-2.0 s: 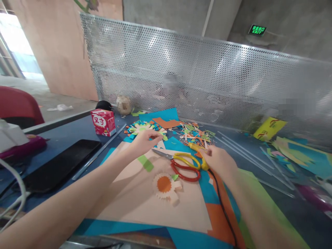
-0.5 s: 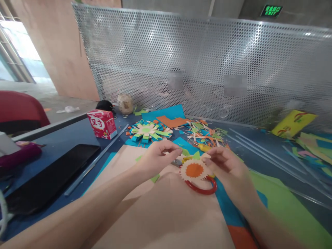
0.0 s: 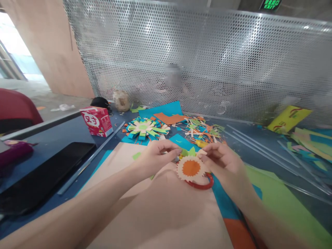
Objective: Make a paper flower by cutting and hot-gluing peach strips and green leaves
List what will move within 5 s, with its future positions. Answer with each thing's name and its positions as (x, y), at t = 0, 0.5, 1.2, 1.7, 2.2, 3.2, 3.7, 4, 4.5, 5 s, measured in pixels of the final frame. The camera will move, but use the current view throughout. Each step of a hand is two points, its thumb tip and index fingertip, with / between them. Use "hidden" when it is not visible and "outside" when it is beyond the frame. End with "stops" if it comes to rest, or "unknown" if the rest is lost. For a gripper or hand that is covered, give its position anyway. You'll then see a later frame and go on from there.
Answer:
peach paper flower with orange center: (191, 168) (191, 168) (191, 169) (191, 168) (192, 167) (199, 163) (200, 179) (199, 180) (198, 176) (201, 177)
small green paper leaf: (185, 153) (185, 154) (186, 154) (185, 153) (186, 151) (197, 149) (192, 209) (192, 214) (190, 203) (193, 185)
left hand: (181, 151)/(182, 159) (182, 152)/(182, 160) (186, 152)/(183, 161) (184, 145)/(183, 157) (172, 132)/(177, 152) (186, 166)/(186, 150) (185, 191)/(186, 198) (189, 187)/(193, 203) (189, 186)/(196, 192) (186, 178)/(196, 176)
right hand: (200, 154)/(204, 152) (201, 154)/(204, 152) (200, 154)/(203, 153) (201, 154)/(204, 153) (202, 153)/(205, 152) (217, 158)/(222, 155) (229, 203)/(229, 209) (227, 201)/(224, 209) (222, 200)/(221, 205) (220, 189)/(220, 192)

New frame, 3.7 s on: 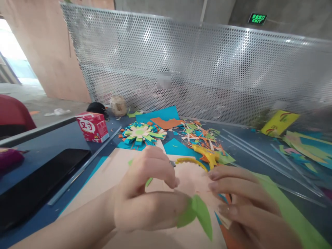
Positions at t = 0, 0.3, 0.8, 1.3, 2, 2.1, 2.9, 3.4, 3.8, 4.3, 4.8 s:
peach paper flower with orange center: (195, 185) (193, 186) (193, 182) (196, 183) (197, 158) (199, 152) (193, 164) (190, 177) (190, 176) (194, 176) (196, 178)
small green paper leaf: (186, 216) (186, 222) (184, 210) (187, 192) (196, 143) (200, 139) (186, 146) (183, 159) (183, 159) (182, 186) hidden
left hand: (179, 198)/(180, 205) (183, 193)/(187, 209) (183, 192)/(189, 198) (181, 185)/(189, 182) (159, 133)/(160, 135) (154, 137)/(158, 148) (188, 174)/(177, 181) (179, 155)/(178, 159) (180, 157)/(178, 159) (180, 182)/(185, 185) (177, 180)/(186, 187)
right hand: (222, 208)/(222, 215) (221, 206)/(217, 215) (216, 206)/(214, 211) (214, 195)/(213, 198) (205, 150)/(210, 151) (209, 146)/(214, 147) (202, 156)/(205, 144) (189, 169)/(197, 150) (190, 168)/(197, 150) (207, 196)/(200, 202) (209, 198)/(201, 203)

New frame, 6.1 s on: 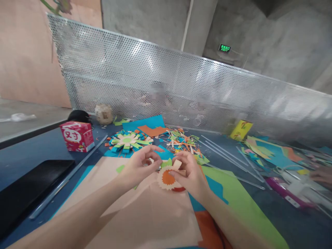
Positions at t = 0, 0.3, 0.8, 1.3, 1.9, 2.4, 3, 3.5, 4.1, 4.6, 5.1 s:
peach paper flower with orange center: (168, 178) (168, 179) (168, 178) (167, 178) (166, 174) (166, 174) (174, 162) (171, 172) stops
left hand: (162, 160)/(163, 152) (163, 159)/(161, 152) (168, 166)/(164, 153) (166, 166)/(165, 154) (166, 164)/(164, 152) (166, 165)/(164, 150) (157, 152)/(155, 146) (158, 157)/(159, 146) (143, 138)/(161, 144) (138, 135)/(156, 142) (156, 151)/(156, 174)
right hand: (171, 172)/(177, 157) (171, 174)/(176, 158) (171, 173)/(176, 157) (170, 174)/(175, 157) (171, 172)/(174, 158) (171, 171)/(175, 158) (177, 159)/(182, 153) (167, 164)/(165, 152) (168, 156)/(160, 152) (171, 160)/(167, 162) (158, 197)/(157, 195)

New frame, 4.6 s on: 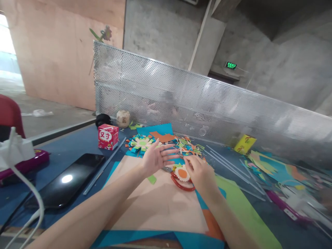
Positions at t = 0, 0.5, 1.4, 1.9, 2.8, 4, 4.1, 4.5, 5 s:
left hand: (162, 140)/(174, 146) (173, 154)/(171, 173) (169, 150)/(171, 171) (169, 150)/(171, 171) (168, 187)/(177, 186) (173, 183)/(182, 175) (170, 182)/(181, 167) (172, 185)/(185, 187) (175, 193)/(191, 208)
right hand: (186, 162)/(182, 164) (172, 192)/(171, 191) (172, 187)/(171, 189) (170, 199)/(170, 197) (187, 203)/(183, 202) (182, 205)/(175, 201) (183, 204)/(174, 196) (183, 205)/(176, 202) (182, 208)/(175, 204)

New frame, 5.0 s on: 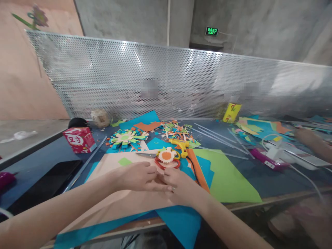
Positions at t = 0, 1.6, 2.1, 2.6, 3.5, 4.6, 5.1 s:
left hand: (153, 177)/(170, 187) (178, 158)/(181, 147) (142, 131)/(145, 128) (164, 157)/(162, 143) (149, 142)/(148, 135) (160, 189)/(154, 163) (160, 195)/(163, 178)
right hand: (165, 189)/(160, 186) (181, 163)/(176, 162) unknown

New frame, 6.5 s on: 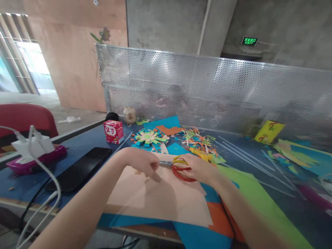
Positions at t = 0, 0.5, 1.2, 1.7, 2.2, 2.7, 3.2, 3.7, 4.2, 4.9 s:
red and yellow scissors: (179, 167) (205, 142) (201, 147) (203, 147) (197, 155) (192, 161) (190, 161) (189, 160) (188, 162) (188, 167)
small peach paper sheet: hidden (182, 174) (177, 151) (178, 147) (159, 119) (161, 119) (165, 121) (167, 122) (163, 122) (164, 124)
left hand: (160, 178)/(153, 172) (178, 187)/(177, 157) (176, 146)/(169, 132) (169, 140)/(167, 141) (150, 123)/(148, 124) (149, 121)/(149, 122) (152, 123)/(151, 123) (154, 124)/(153, 124) (149, 121)/(149, 126) (150, 121)/(150, 127)
right hand: (182, 169)/(177, 161) (198, 144)/(202, 142) (186, 149)/(196, 149) (188, 147)/(196, 147) (186, 151)/(189, 155) (182, 161)/(187, 165) (180, 165)/(184, 166) (181, 163)/(186, 166) (179, 167)/(184, 168) (179, 168)/(183, 174)

